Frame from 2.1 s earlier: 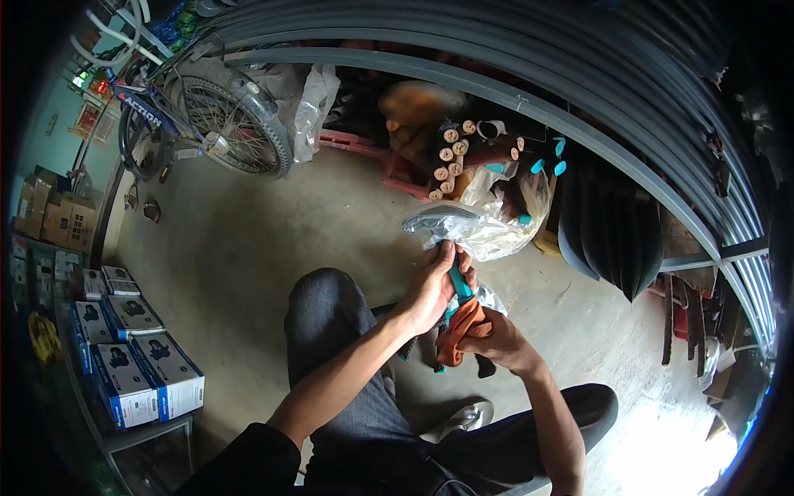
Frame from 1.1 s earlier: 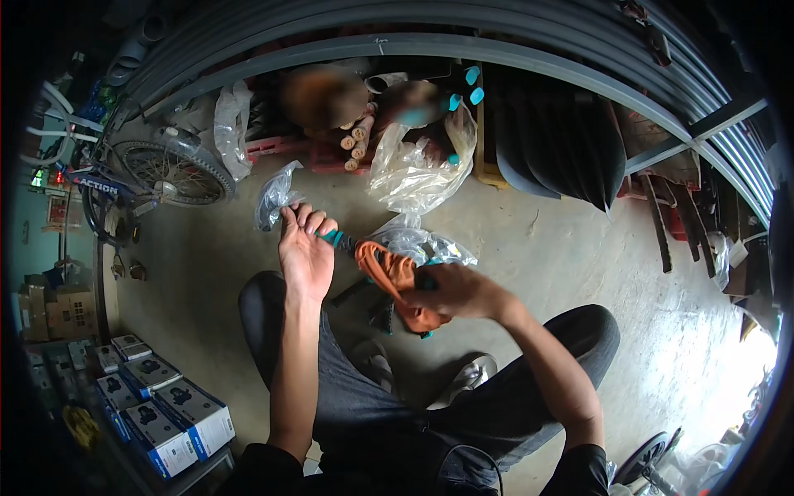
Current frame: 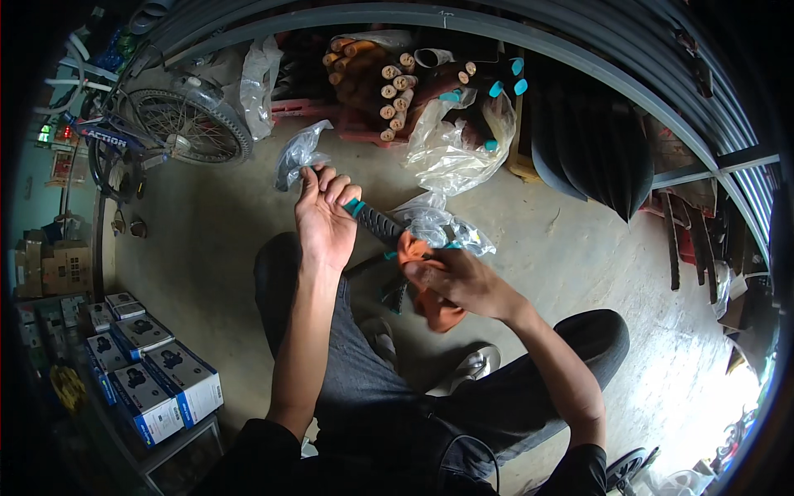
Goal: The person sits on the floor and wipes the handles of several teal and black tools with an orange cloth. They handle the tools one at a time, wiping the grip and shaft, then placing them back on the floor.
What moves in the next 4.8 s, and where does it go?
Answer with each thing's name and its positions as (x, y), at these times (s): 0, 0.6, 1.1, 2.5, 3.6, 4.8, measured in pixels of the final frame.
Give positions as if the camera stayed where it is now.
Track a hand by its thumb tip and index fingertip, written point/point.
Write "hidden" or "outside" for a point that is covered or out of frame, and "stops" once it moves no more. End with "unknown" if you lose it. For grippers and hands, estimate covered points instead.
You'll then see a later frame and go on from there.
orange cloth: (428, 283) (434, 269) (433, 284) (568, 197) (593, 192) (547, 195)
teal and black hammer: (360, 211) (357, 219) (362, 223) (426, 283) (430, 304) (430, 304)
teal and black hammer: (484, 134) (484, 134) (484, 134) (484, 134) hidden (455, 116)
translucent plastic bag: (457, 146) (457, 146) (457, 146) (457, 146) (451, 128) (456, 144)
left hand: (298, 169)/(314, 171) (325, 180)/(320, 183) (328, 181)/(324, 188) (436, 258)/(438, 257) (488, 143)/(482, 111) (447, 109)/(446, 106)
right hand: (418, 281)/(418, 275) (433, 268)/(409, 250) (429, 280)/(397, 242) (602, 154)/(587, 148) (632, 170)/(619, 163) (578, 159)/(567, 152)

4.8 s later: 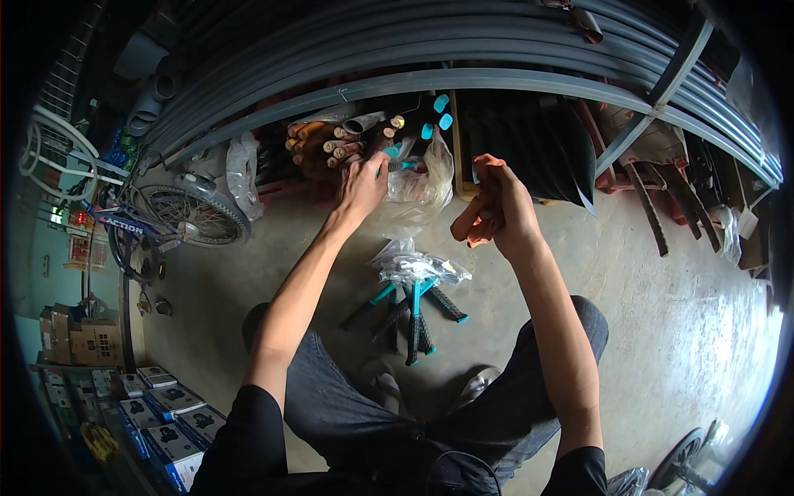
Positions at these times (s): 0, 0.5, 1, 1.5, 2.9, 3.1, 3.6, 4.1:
orange cloth: (479, 208) (473, 205) (476, 192) (465, 237) (482, 200) (489, 210) (487, 189) (497, 185)
teal and black hammer: (395, 166) (372, 183) (383, 218) (421, 258) (439, 266) (439, 271) (428, 258) (436, 261)
left hand: (387, 162)/(387, 159) (339, 195)/(341, 188) (329, 246)/(351, 241) (413, 282)/(415, 294) (439, 292)/(429, 299) (434, 295)/(419, 293) (425, 288)/(419, 288) (432, 289)/(423, 286)
right hand: (499, 167)/(486, 164) (484, 161)/(469, 163) (512, 146)/(490, 151) (464, 185)/(462, 186) (493, 182)/(494, 164) (488, 222)/(489, 200) (490, 204)/(487, 153) (511, 176)/(511, 149)

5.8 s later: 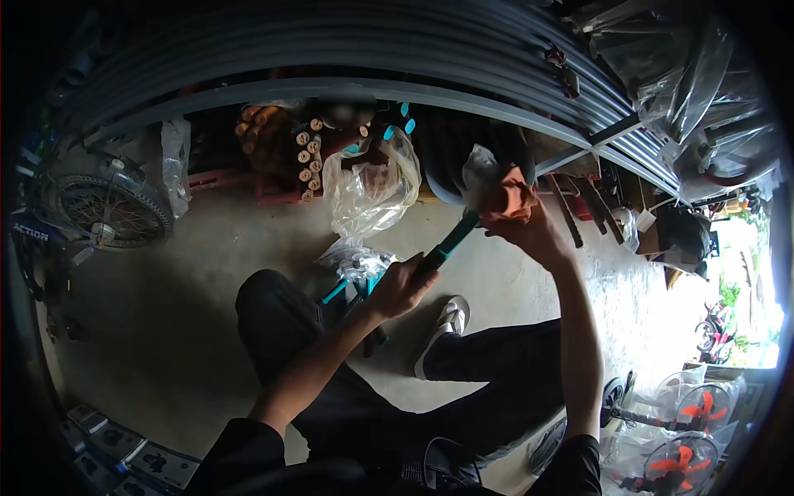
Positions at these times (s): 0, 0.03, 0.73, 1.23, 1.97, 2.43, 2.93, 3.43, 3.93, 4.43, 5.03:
orange cloth: (511, 198) (512, 200) (513, 192) (518, 208) (513, 208) (494, 239) (498, 241) (493, 245) (500, 221) (497, 221) (514, 255)
teal and black hammer: (440, 252) (442, 251) (436, 247) (448, 244) (454, 251) (430, 251) (449, 270) (441, 271) (450, 265) (454, 272) (456, 282)
left hand: (437, 273)/(429, 277) (435, 273)/(426, 276) (431, 267)/(420, 265) (440, 267)/(432, 266) (447, 278)/(436, 277) (420, 274)/(410, 268) (434, 291)/(424, 283) (430, 292)/(419, 283) (447, 287)/(436, 295) (448, 294)/(440, 293) (439, 299)/(430, 293)
right hand: (498, 207)/(497, 195) (492, 215)/(495, 194) (485, 201)/(495, 210) (524, 228)/(528, 173) (490, 197)/(502, 186) (481, 215)/(489, 208) (497, 192)/(505, 221) (496, 192)/(499, 224) (511, 197)/(513, 197) (513, 193)/(523, 179) (498, 248)/(498, 236)

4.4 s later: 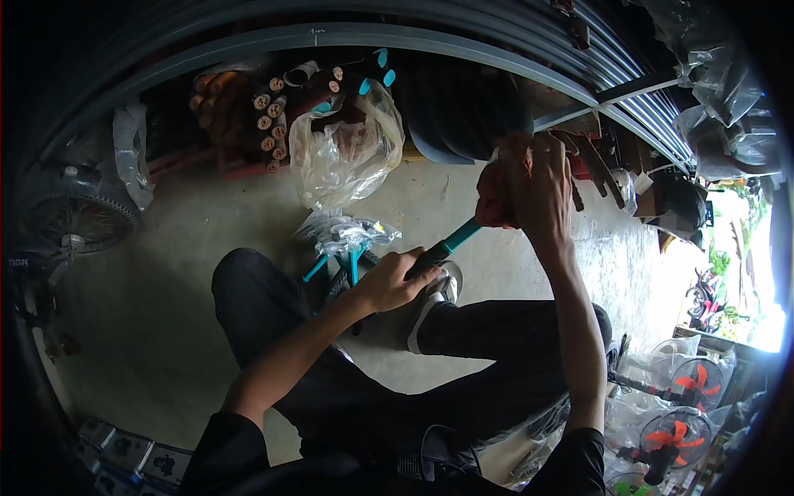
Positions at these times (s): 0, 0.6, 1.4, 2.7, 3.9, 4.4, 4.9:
orange cloth: (499, 192) (519, 232) (478, 191) (410, 233) stops
teal and black hammer: (445, 247) (448, 258) (439, 248) (389, 206) (427, 199) (401, 195) (389, 151)
left hand: (439, 271)/(429, 268) (429, 277)/(418, 269) (437, 273)/(429, 284) (394, 232)/(388, 242) (411, 237)/(410, 216) (434, 265)/(439, 255) (347, 201)/(337, 188)
right hand: (513, 155)/(525, 139) (496, 220)/(496, 205) (482, 175)/(478, 175) (465, 231)/(467, 217) (412, 209)/(411, 206) (397, 218)/(397, 223) (384, 148)/(385, 160)

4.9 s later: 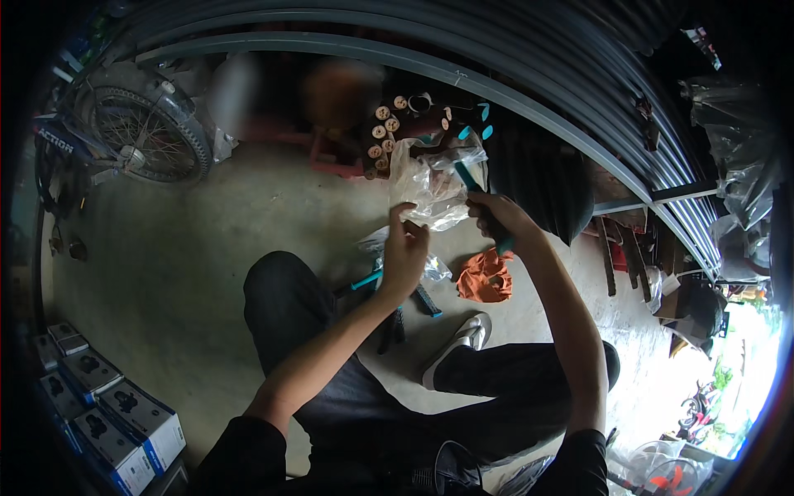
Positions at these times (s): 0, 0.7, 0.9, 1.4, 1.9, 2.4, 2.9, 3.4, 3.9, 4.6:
teal and black hammer: (387, 327) (387, 327) (387, 327) (387, 327) (417, 293) (510, 256) (458, 189) (436, 180) stops
teal and black hammer: (478, 196) (442, 154) (435, 162) (441, 177) (441, 177) (441, 177) hidden hidden hidden hidden
teal and black hammer: (382, 297) (382, 297) (382, 297) (382, 297) (382, 297) (382, 297) (382, 297) (382, 297) (394, 296) (486, 219)
translucent plastic bag: (434, 186) (421, 189) (416, 192) (437, 189) (433, 185) stops
left hand: (428, 228)/(422, 213) (404, 235)/(405, 230) (393, 221)/(391, 216) (418, 210)/(409, 207) (392, 186)/(395, 184) (407, 175)/(413, 186) (426, 184)/(431, 187) (405, 177)/(410, 184) (401, 176)/(407, 189) (401, 169)/(404, 173)
right hand: (472, 192)/(469, 203) (433, 136)/(433, 132) (434, 144)/(430, 141) (406, 308)/(418, 304) (408, 308)/(420, 302) (506, 293)/(511, 281) (446, 176)/(451, 174) (467, 210)/(465, 199) (373, 305)/(372, 307) (492, 246)/(495, 256)

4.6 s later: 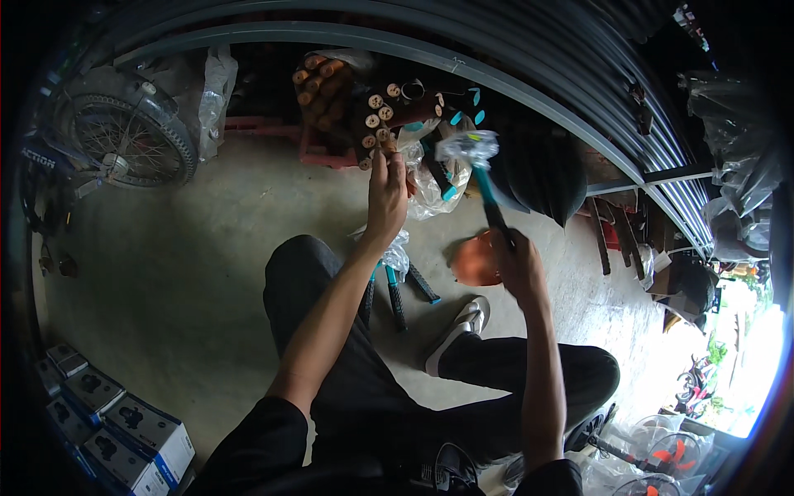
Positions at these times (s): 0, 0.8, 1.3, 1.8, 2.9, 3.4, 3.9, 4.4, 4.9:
teal and black hammer: (491, 208) (451, 172) stops
teal and black hammer: hidden hidden (369, 280) (384, 287) (442, 168) (420, 178) (421, 186) stops
teal and black hammer: (395, 293) (395, 293) (395, 293) (395, 293) (395, 293) (395, 293) (397, 284) (424, 323) (520, 223)
left hand: (400, 159)/(402, 162) (415, 160)/(414, 162) (400, 156)/(402, 167) (390, 165)/(391, 166) (407, 150)/(412, 152) (393, 149)/(394, 152) (397, 159)/(392, 158) (415, 168)/(400, 161) (403, 148)/(401, 138)
right hand: (494, 233)/(496, 243) (475, 203)/(473, 205) (351, 290)/(354, 301) (373, 288)/(369, 298) (429, 162)/(438, 161) (429, 174)/(433, 176) (389, 314)/(407, 301) (427, 352)/(440, 348) (524, 252)/(529, 264)

